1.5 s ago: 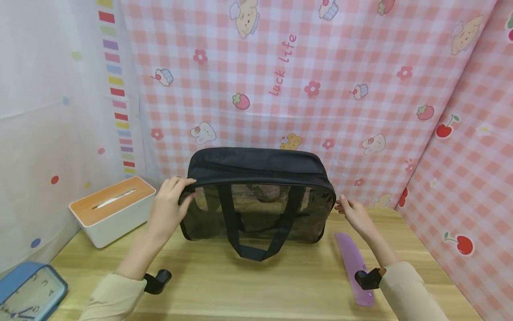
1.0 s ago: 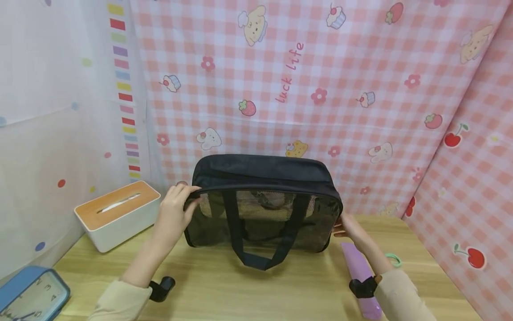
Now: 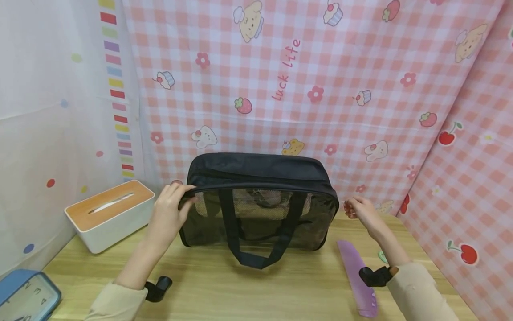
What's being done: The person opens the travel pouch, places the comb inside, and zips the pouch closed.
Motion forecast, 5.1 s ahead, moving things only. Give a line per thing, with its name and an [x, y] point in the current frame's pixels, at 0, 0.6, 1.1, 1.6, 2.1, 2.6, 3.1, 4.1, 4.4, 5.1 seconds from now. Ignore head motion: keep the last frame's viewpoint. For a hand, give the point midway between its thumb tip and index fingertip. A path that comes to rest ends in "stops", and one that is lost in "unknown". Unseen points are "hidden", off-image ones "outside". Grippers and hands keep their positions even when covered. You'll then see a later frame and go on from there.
right hand: [339, 200] [343, 191] [343, 186] [337, 178] [326, 173] [311, 172] [294, 171] [274, 171] [263, 172] [241, 174]

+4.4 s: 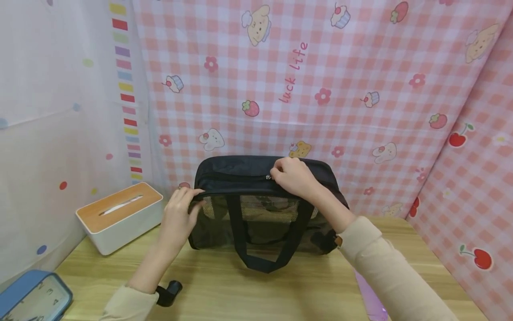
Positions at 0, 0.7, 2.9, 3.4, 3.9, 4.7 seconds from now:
purple plastic comb: [370, 297] hidden [368, 278] [379, 254] [385, 180] [316, 187]
left hand: [206, 197] [207, 196] [260, 182] stops
right hand: [271, 174] [249, 176] [368, 288] [385, 255] [393, 196] [333, 185]

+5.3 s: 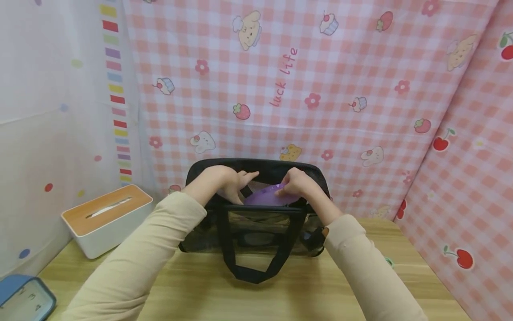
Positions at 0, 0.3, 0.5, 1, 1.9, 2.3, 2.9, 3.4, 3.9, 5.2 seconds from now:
purple plastic comb: [271, 196] [260, 236] hidden hidden hidden hidden hidden hidden hidden hidden
right hand: [279, 193] [279, 189] [281, 182] [279, 177] [208, 177] [181, 182] [181, 176] [200, 172] [209, 174] [252, 174]

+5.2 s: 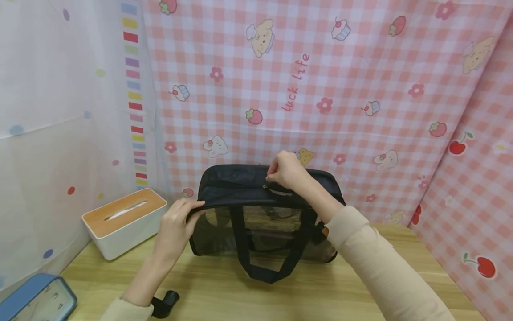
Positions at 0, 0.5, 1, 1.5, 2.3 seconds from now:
right hand: [265, 178] [272, 177] [282, 178] [293, 177] unknown

